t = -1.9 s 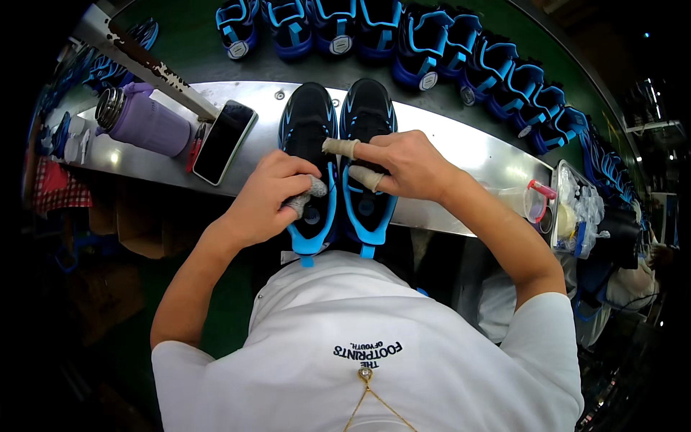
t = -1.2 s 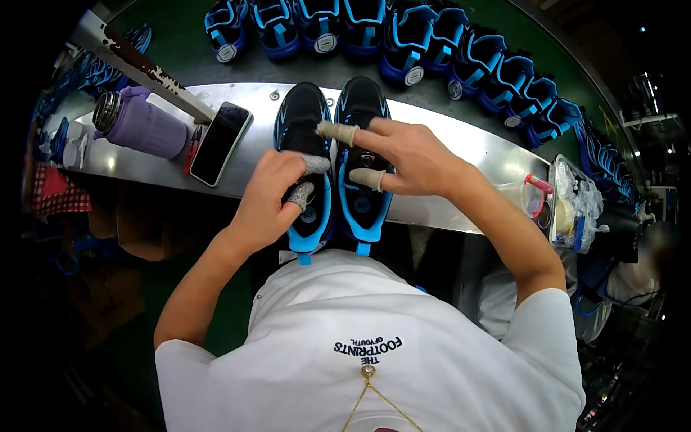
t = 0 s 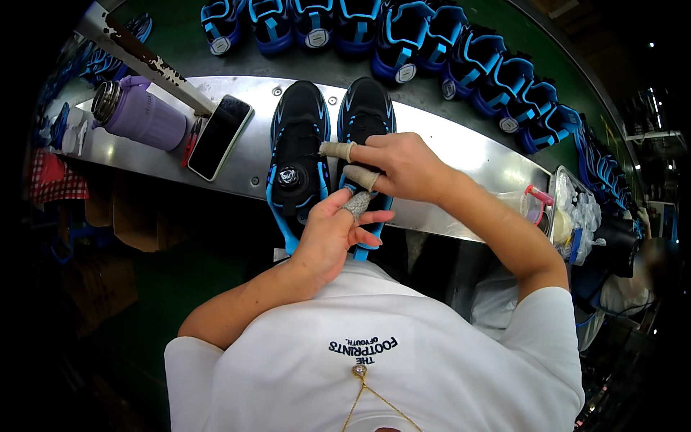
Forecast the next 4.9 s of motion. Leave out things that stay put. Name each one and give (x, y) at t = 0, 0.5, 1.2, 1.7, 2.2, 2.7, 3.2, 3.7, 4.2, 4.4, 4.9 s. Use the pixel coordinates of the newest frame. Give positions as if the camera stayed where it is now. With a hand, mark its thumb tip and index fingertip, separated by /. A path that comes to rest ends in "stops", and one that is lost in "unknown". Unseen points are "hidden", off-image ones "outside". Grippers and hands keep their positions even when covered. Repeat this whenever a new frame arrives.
black and blue sneaker (left foot): (298, 162) (298, 162) (298, 162) (344, 190) (351, 191) (382, 201) (374, 194) (378, 195) (384, 197) (389, 200) (396, 198)
black and blue sneaker (right foot): (366, 160) (384, 158) (418, 179) (411, 188) (419, 189) (459, 204) (468, 216) stops
left hand: (361, 203)/(374, 190) (378, 201)/(389, 193) (401, 236)/(409, 220) (342, 216)/(350, 169) (354, 214)/(352, 166) (347, 247)/(357, 243) (374, 237)/(381, 229) (373, 240)/(384, 229) (390, 252)/(401, 237) (402, 256)/(413, 244) (436, 231)/(419, 221)
right hand: (354, 173)/(327, 141) (365, 177)/(343, 141) (394, 126)/(383, 113) (399, 128)/(388, 115) (407, 129)/(393, 118) (429, 133)/(417, 112) (388, 158)/(365, 138) (401, 230)/(361, 213) (405, 225)/(367, 202) (407, 249)/(374, 231) (439, 251)/(440, 186)

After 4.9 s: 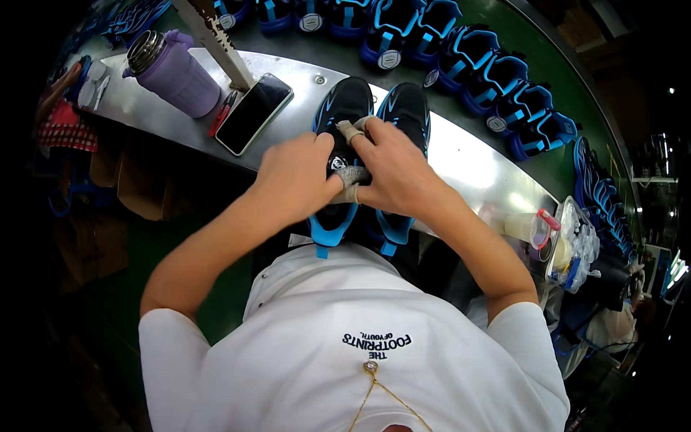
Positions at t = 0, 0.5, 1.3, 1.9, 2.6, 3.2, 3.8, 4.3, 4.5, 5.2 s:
black and blue sneaker (left foot): (340, 160) (354, 164) (355, 160) (355, 123) (403, 26) stops
black and blue sneaker (right foot): (402, 164) (402, 164) (411, 183) (405, 153) (447, 44) stops
black and blue sneaker (left foot): (313, 15) (313, 15) (313, 15) (313, 15) (313, 15) outside outside (369, 110) (370, 164) (384, 196)
black and blue sneaker (right foot): (351, 18) (351, 18) (351, 18) (351, 18) (351, 18) outside outside (445, 114) (426, 158) (436, 189)
black and blue sneaker (left foot): (391, 31) (391, 31) (391, 31) (416, 25) (487, 61) stops
black and blue sneaker (right foot): (433, 31) (433, 31) (433, 31) (458, 26) (518, 67) stops
left hand: (335, 167)/(320, 155) (361, 187)/(351, 162) (403, 249)/(416, 221) (471, 138)/(460, 148) (417, 95)/(424, 82) (365, 104)/(371, 90) (359, 119)/(364, 104) (335, 141)/(344, 113) (360, 166)/(360, 135) (423, 244)/(439, 239)
right hand: (343, 195)/(348, 125) (380, 203)/(372, 146) (384, 68)/(385, 26) (448, 38)/(466, 41) (488, 21)/(482, 4) outside outside (456, 183)/(461, 144) (442, 258)/(442, 229) (499, 222)/(493, 208)

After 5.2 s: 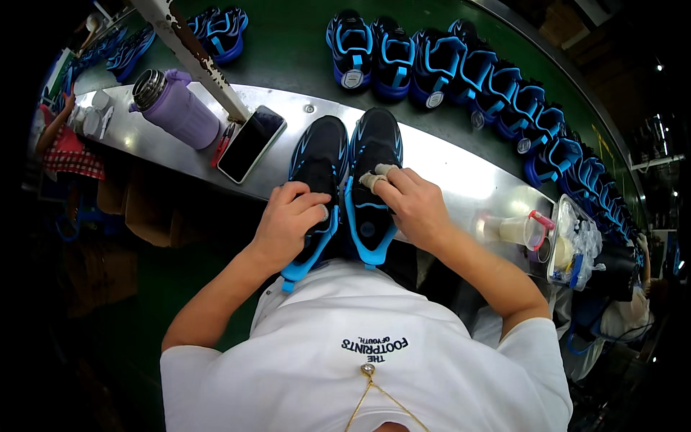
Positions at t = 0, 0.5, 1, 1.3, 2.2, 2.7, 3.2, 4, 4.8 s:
black and blue sneaker (left foot): (314, 194) (330, 175) (338, 167) (345, 175) (360, 178) (368, 179) (392, 179) (441, 187) (482, 187)
black and blue sneaker (right foot): (373, 186) (386, 175) (392, 173) (395, 176) (406, 178) (413, 179) (432, 179) (463, 186) (484, 186)
left hand: (307, 218)/(319, 213) (326, 207)/(335, 196) (347, 186)/(352, 173) (359, 190)/(368, 166) (375, 196)/(377, 165) (378, 198)/(382, 170) (403, 192)/(402, 165) (451, 199)/(448, 177) (489, 213)/(493, 210)
right hand: (390, 196)/(367, 179) (395, 206)/(383, 189) (408, 188)/(405, 176) (412, 193)/(406, 165) (414, 191)/(402, 154) (419, 192)/(406, 159) (443, 189)/(430, 153) (469, 194)/(462, 165) (495, 196)/(487, 168)

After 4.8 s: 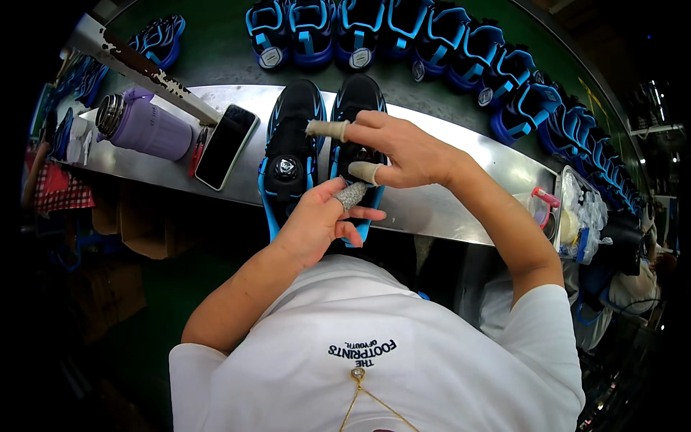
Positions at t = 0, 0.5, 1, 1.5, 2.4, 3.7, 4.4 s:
black and blue sneaker (left foot): (289, 160) (289, 160) (289, 160) (321, 174) (322, 177) (308, 145) (160, 96)
black and blue sneaker (right foot): (357, 154) (395, 155) (393, 156) (382, 169) (376, 173) (367, 154) (190, 88)
black and blue sneaker (left foot): (360, 32) (360, 32) (360, 32) (360, 32) (360, 32) (346, 24) outside
black and blue sneaker (right foot): (404, 27) (404, 27) (404, 27) (404, 27) (404, 27) (392, 8) outside
left hand: (353, 191)/(370, 185) (386, 193)/(401, 184) (386, 193)/(396, 184) (329, 183)/(326, 150) (298, 224)/(307, 219) (334, 207)/(334, 196) (112, 97)/(119, 95)
right hand: (349, 168)/(318, 133) (387, 179)/(358, 146) (383, 171)/(355, 143) (386, 157)/(377, 111) (333, 191)/(294, 147) (317, 34)/(340, 11) unknown

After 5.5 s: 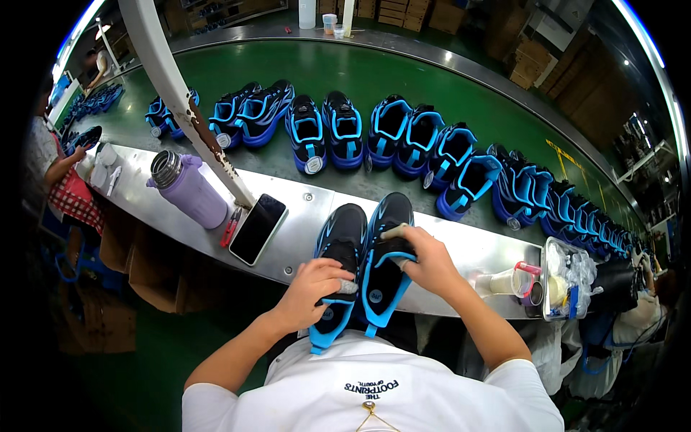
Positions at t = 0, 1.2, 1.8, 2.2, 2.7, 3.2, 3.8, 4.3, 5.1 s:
black and blue sneaker (left foot): (337, 272) (361, 278) (382, 279) (386, 277) (395, 275) (399, 275) (402, 266) (418, 267) (406, 272)
black and blue sneaker (right foot): (387, 262) (409, 271) (421, 271) (425, 269) (427, 266) (428, 267) (431, 262) (440, 262) (433, 266)
left hand: (322, 300)/(342, 290) (367, 299)/(371, 285) (393, 302)/(398, 282) (395, 301)/(404, 280) (401, 294)/(412, 274) (401, 293)/(412, 272) (407, 282)/(410, 257) (426, 286)/(428, 263) (410, 285)/(412, 256)
right hand: (399, 263)/(387, 235) (418, 298)/(407, 274) (434, 291)/(428, 272) (442, 288)/(438, 271) (449, 279)/(441, 263) (448, 279)/(446, 261) (446, 270)/(435, 246) (456, 270)/(449, 244) (464, 254)/(460, 226)

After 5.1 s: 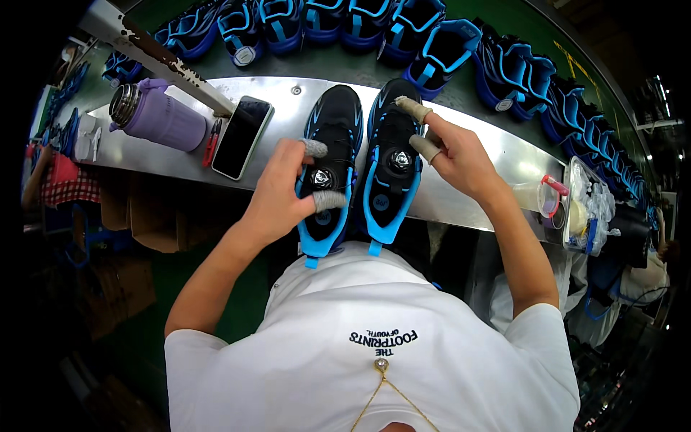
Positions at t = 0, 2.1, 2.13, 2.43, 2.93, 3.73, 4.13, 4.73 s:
black and blue sneaker (left foot): (329, 173) (354, 182) (352, 182) (346, 186) (367, 188) (371, 187) (392, 181) (424, 154)
black and blue sneaker (right foot): (394, 164) (413, 165) (413, 165) (413, 165) (413, 165) (413, 165) (413, 165) (428, 161)
left hand: (325, 193)/(325, 149) (342, 219)/(354, 220) (340, 219)/(353, 219) (336, 216)/(349, 216) (363, 195)/(345, 184) (354, 231)/(367, 218) (374, 228)/(385, 211) (448, 235)/(451, 210)
right hand: (417, 145)/(405, 101) (342, 204)/(319, 187) (338, 203)/(318, 185) (326, 203)/(302, 179) (371, 221)/(370, 156) (372, 206)/(365, 181) (400, 208)/(392, 176) (502, 163)/(495, 129)

